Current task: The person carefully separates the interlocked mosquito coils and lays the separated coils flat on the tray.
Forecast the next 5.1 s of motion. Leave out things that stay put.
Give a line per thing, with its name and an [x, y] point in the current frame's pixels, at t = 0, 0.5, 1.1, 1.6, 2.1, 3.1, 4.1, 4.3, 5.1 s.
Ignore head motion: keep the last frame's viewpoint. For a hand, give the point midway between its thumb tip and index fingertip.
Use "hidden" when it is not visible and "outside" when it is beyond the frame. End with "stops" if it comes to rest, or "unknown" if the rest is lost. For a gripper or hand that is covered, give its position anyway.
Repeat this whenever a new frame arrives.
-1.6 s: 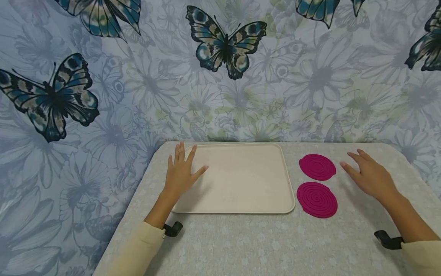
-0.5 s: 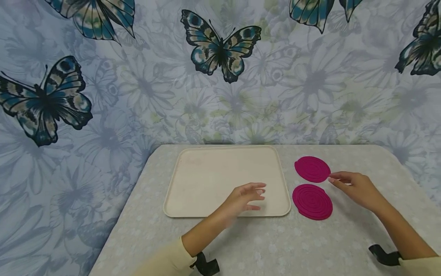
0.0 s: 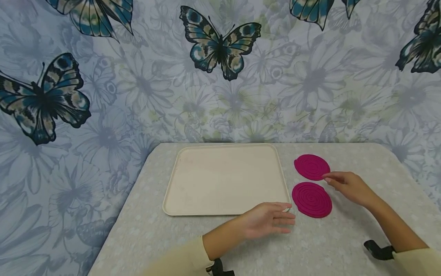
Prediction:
pink spiral mosquito coil: [311, 199] [311, 199] [311, 199] [317, 200] [319, 196] [296, 181] [261, 172] [258, 169] [257, 166]
pink spiral mosquito coil: [311, 199] [311, 199] [311, 199] [317, 200] [319, 196] [296, 181] [261, 172] [259, 169] [258, 166]
left hand: [283, 207] [295, 219] [299, 215] [300, 215] [299, 209] [274, 184] [239, 172] [236, 169] [235, 164]
right hand: [317, 178] [317, 181] [313, 182] [315, 186] [321, 180] [305, 172] [273, 167] [270, 165] [269, 162]

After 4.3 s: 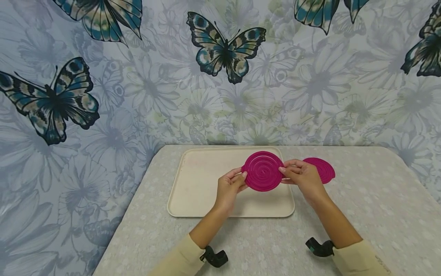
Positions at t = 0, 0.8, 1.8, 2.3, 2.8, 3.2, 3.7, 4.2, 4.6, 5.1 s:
pink spiral mosquito coil: [263, 171] [262, 168] [258, 178] [256, 179] [255, 179] [254, 179] stops
pink spiral mosquito coil: [263, 171] [262, 168] [259, 178] [257, 179] stops
left hand: [241, 171] [240, 166] [248, 177] [246, 177] [245, 177] [245, 177] [242, 176] [243, 177] stops
right hand: [275, 167] [273, 164] [264, 178] [263, 174] [264, 171] [265, 171] [263, 172] [264, 173] [263, 173] [263, 176]

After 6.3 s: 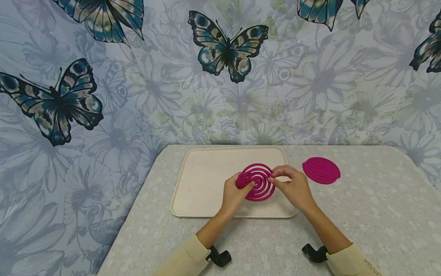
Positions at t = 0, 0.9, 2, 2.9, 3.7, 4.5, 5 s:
pink spiral mosquito coil: [256, 182] [259, 185] [254, 191] [254, 195] [256, 186] [255, 187] [255, 190]
pink spiral mosquito coil: [258, 182] [261, 184] [256, 189] [256, 193] [258, 185] stops
right hand: [265, 178] [263, 180] [259, 183] [257, 186] [262, 181] stops

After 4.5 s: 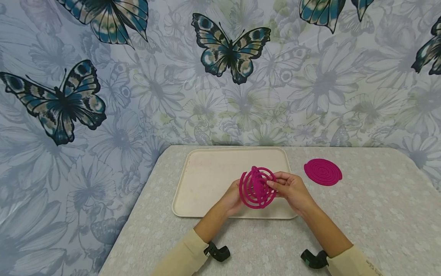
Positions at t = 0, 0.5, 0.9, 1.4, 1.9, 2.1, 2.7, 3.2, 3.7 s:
pink spiral mosquito coil: [257, 188] [257, 191] [259, 193] [262, 193] [265, 194] [258, 187] [260, 189] [257, 189] [262, 177]
pink spiral mosquito coil: [258, 187] [260, 189] [261, 192] [265, 192] [266, 194] [260, 186] [262, 188] [258, 189] [262, 177]
left hand: [250, 180] [251, 183] [253, 184] [252, 186] [253, 186] [251, 182] [250, 182] [252, 178] [240, 168]
right hand: [262, 180] [261, 182] [260, 189] [261, 188] unknown

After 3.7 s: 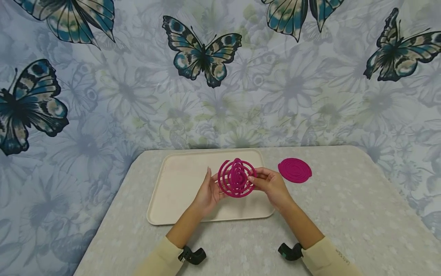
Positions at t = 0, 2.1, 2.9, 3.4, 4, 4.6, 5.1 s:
pink spiral mosquito coil: [237, 178] [230, 188] [231, 184] [233, 185] [231, 185] [233, 189] [231, 192]
pink spiral mosquito coil: [238, 179] [231, 188] [236, 187] [239, 189] [242, 186] [244, 189] [243, 190]
left hand: [216, 170] [219, 179] [224, 184] [222, 185] stops
right hand: [243, 175] [237, 181] [238, 180] [239, 184] [242, 183] [242, 184] [240, 178]

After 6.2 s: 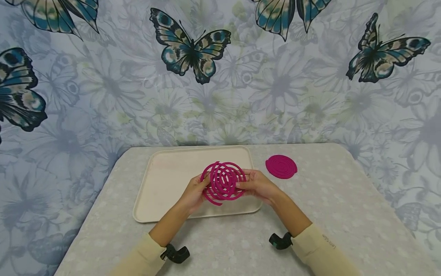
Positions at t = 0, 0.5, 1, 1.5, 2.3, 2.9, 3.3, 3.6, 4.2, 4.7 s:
pink spiral mosquito coil: [219, 183] [218, 181] [215, 183] [214, 185] [208, 179] [190, 174] [175, 172] [172, 167] [170, 166] [169, 166]
pink spiral mosquito coil: [229, 181] [228, 179] [231, 179] [235, 182] [237, 175] [233, 170] [218, 166] [212, 166] [206, 164] [203, 163]
left hand: [208, 176] [213, 182] [210, 182] [210, 183] [201, 177] [182, 172] [164, 169] [161, 165] [157, 163] [150, 159]
right hand: [227, 178] [227, 179] [229, 180] [233, 182] [236, 171] [234, 166] [220, 163] [213, 163] [208, 162] [207, 161]

